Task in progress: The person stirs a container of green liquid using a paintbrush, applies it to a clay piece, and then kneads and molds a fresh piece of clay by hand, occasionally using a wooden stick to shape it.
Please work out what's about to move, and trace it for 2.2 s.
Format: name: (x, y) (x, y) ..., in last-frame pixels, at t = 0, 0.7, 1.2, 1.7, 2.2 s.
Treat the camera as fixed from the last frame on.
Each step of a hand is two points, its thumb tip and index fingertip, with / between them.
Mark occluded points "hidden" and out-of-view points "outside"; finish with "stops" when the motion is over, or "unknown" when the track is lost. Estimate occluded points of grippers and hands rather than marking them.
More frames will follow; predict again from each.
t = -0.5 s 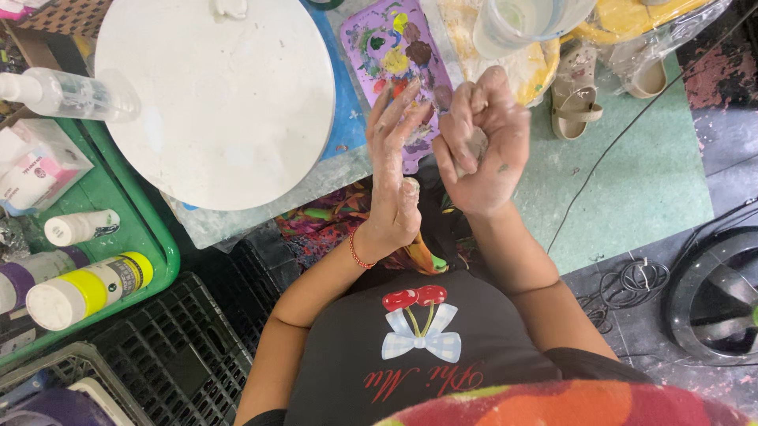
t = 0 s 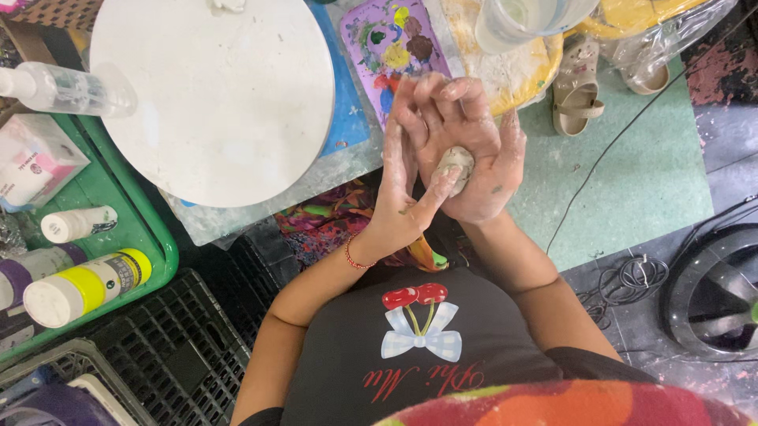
small gray clay ball: (455, 167) (454, 178) (451, 180) (418, 168) (400, 162)
left hand: (451, 173)/(399, 99) (456, 195)/(442, 103) (452, 213)/(448, 120) (398, 131)/(436, 138) (363, 129)/(375, 175)
right hand: (519, 113)/(452, 102) (528, 126)/(448, 140) (530, 132)/(457, 149) (491, 194)/(482, 98) (492, 176)/(465, 134)

